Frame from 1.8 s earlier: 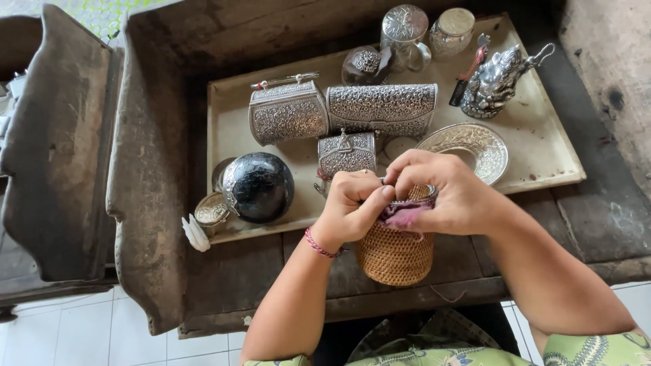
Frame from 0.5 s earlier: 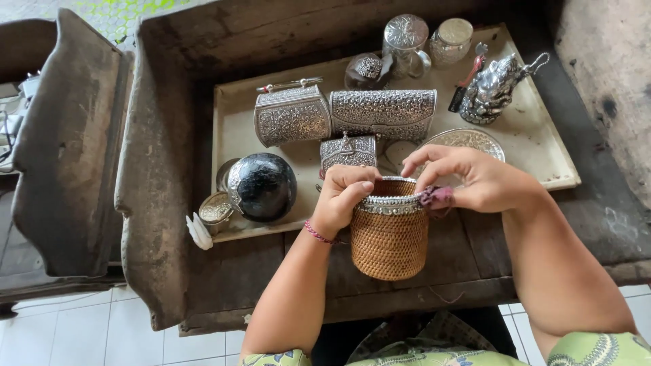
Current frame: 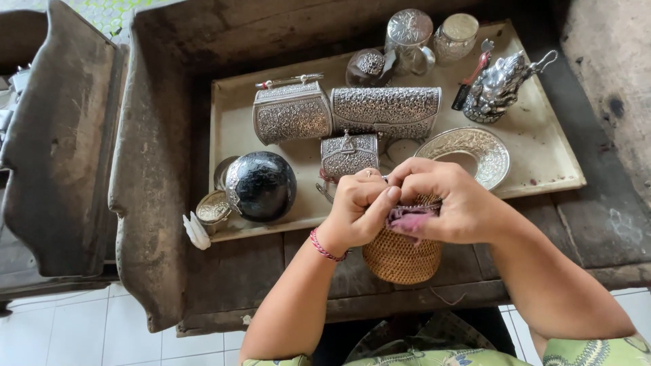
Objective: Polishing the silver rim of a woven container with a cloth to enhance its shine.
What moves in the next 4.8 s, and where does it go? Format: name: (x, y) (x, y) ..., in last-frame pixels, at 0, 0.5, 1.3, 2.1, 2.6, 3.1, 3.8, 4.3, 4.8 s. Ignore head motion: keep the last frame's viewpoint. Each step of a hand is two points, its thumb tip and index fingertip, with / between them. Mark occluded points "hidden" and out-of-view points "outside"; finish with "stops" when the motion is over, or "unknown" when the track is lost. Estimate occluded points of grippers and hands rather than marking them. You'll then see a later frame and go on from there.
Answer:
pink-purple polishing cloth: (410, 221) (409, 213) (412, 217) (446, 201) (445, 199) (419, 212) (432, 209) (436, 203) (422, 207)
left hand: (396, 190)/(379, 219) (389, 186)/(368, 215) (394, 189)/(378, 215) (389, 187)/(358, 207) (373, 183)/(359, 206) (392, 185)/(385, 210) (383, 188)/(358, 212) (373, 183)/(350, 207) (391, 186)/(382, 212)
right hand: (396, 227)/(409, 216) (399, 220)/(395, 188) (401, 220)/(413, 208) (441, 208)/(427, 200) (431, 204)/(421, 197) (408, 218)/(421, 204) (417, 215)/(419, 200) (426, 208)/(418, 199) (413, 214)/(421, 204)

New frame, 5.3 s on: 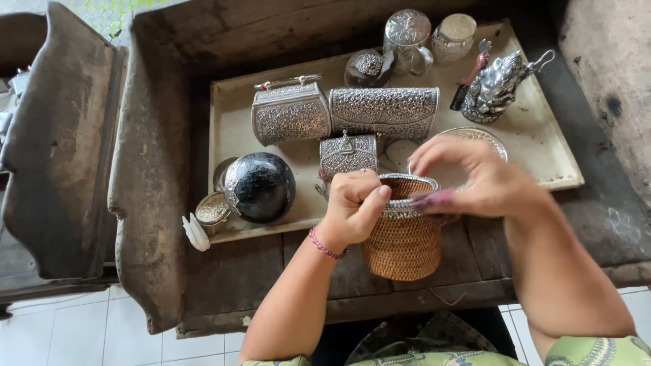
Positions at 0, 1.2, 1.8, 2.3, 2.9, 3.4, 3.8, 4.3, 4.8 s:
pink-purple polishing cloth: (434, 204) (437, 208) (435, 209) (431, 209) (438, 207) (427, 215) (409, 210) (415, 211) (434, 202)
left hand: (387, 186)/(365, 211) (386, 185)/(379, 203) (383, 183)/(353, 206) (377, 184)/(358, 208) (379, 187)/(368, 204) (384, 190)/(363, 217) (381, 187)/(361, 214) (380, 188)/(356, 214) (385, 183)/(374, 202)
right hand: (425, 209)/(416, 176) (424, 209)/(429, 205) (426, 209)/(417, 190) (416, 216)/(410, 198) (427, 207)/(426, 205) (418, 223)/(412, 198) (404, 213)/(399, 195) (410, 217)/(402, 195) (422, 203)/(424, 199)

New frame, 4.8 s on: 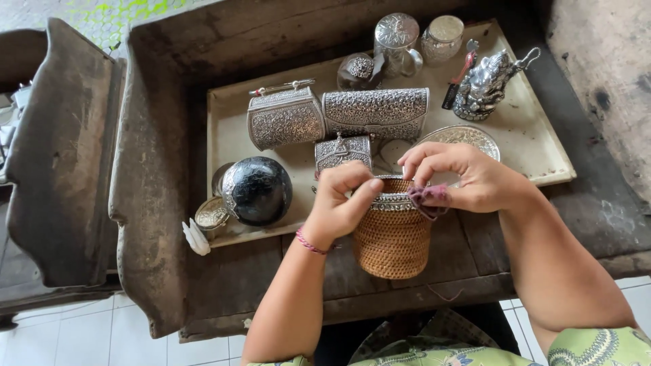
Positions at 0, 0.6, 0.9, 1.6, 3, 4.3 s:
pink-purple polishing cloth: (429, 198) (425, 202) (414, 205) (434, 196) (411, 205) (404, 218)
left hand: (380, 181)/(370, 200) (383, 187)/(360, 215) (380, 186)/(363, 214) (369, 184)/(359, 204) (381, 185)/(362, 212) (385, 193)/(368, 219)
right hand: (417, 200)/(419, 196) (411, 207)/(408, 188) (407, 206)/(407, 193) (420, 199)/(416, 197) (402, 209)/(395, 194) (392, 220)/(394, 216)

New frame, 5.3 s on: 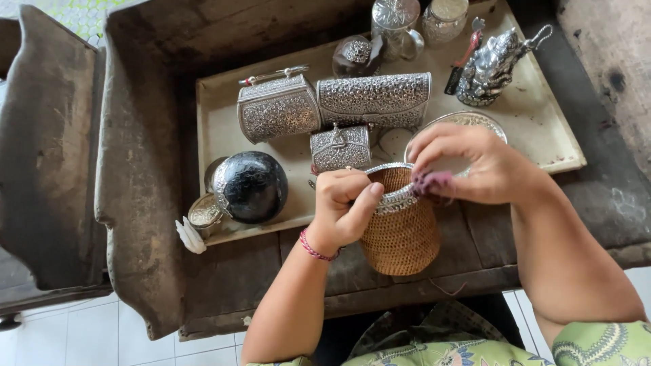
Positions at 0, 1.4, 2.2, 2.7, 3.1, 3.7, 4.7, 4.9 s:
pink-purple polishing cloth: (432, 185) (421, 195) (428, 192) (428, 191) (429, 191) (413, 196) (420, 191) (428, 189)
left hand: (379, 184)/(358, 215) (379, 183)/(373, 205) (374, 183)/(364, 203) (385, 192)/(377, 205) (383, 205)/(374, 206) (382, 202)/(379, 197) (383, 187)/(385, 191) (382, 191)/(385, 198)
right hand: (425, 186)/(419, 178) (412, 194)/(410, 195) (421, 187)/(415, 195) (419, 190)/(411, 191) (421, 187)/(410, 189) (410, 195)/(417, 193) (414, 189)/(414, 188) (421, 189)/(413, 190)

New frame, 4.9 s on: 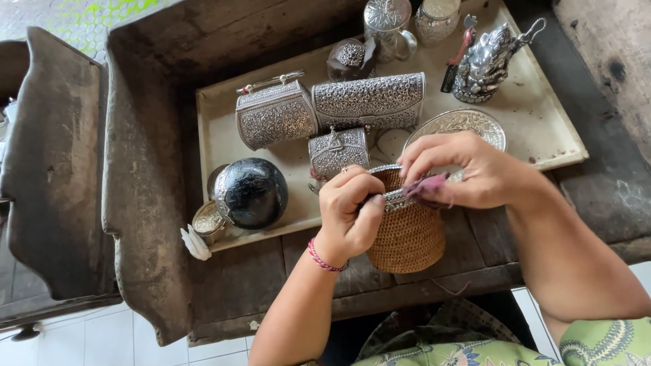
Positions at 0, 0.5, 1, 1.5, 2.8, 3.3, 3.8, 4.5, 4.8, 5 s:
pink-purple polishing cloth: (425, 189) (407, 201) (410, 194) (404, 202) (416, 192) (416, 193) (407, 196) (406, 196) (422, 189) (401, 206)
left hand: (380, 194)/(383, 200) (381, 202)/(373, 206) (378, 196)/(383, 196) (378, 196)/(378, 204) (372, 183)/(366, 194) (374, 194)/(368, 205) (380, 206)/(369, 205) (383, 197)/(383, 199) (371, 194)/(369, 202) (379, 202)/(374, 208)
right hand: (417, 190)/(410, 191) (401, 200)/(400, 203) (407, 194)/(415, 190) (399, 205)/(399, 205) (409, 191)/(410, 190) (408, 193)/(409, 192) (403, 197)/(401, 199) (401, 200)/(415, 195) (418, 190)/(409, 185) (394, 210)/(390, 208)

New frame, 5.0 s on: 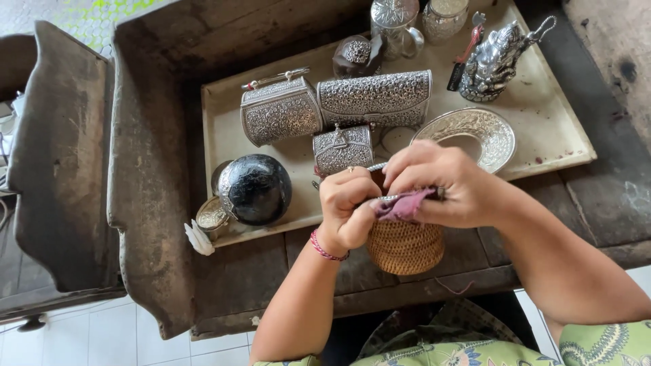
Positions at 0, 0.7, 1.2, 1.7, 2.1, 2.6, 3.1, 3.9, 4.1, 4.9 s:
pink-purple polishing cloth: (405, 205) (426, 180) (400, 194) (416, 190) (409, 193) (404, 184) (396, 197) (401, 196) (420, 187) (409, 187)
left hand: (382, 201)/(378, 207) (366, 201)/(365, 200) (378, 199)/(383, 205) (373, 199)/(374, 203) (367, 198)/(369, 202) (374, 188)/(386, 181) (372, 194)/(372, 204) (389, 204)/(375, 205) (385, 200)/(370, 202) (379, 198)/(366, 202)
right hand: (398, 209)/(394, 207) (420, 183)/(412, 176) (393, 199)/(406, 193) (410, 195)/(408, 183) (401, 201)/(402, 188) (393, 187)/(411, 185) (391, 201)/(396, 199) (391, 207)/(394, 193) (407, 195)/(400, 184) (401, 195)/(397, 186)

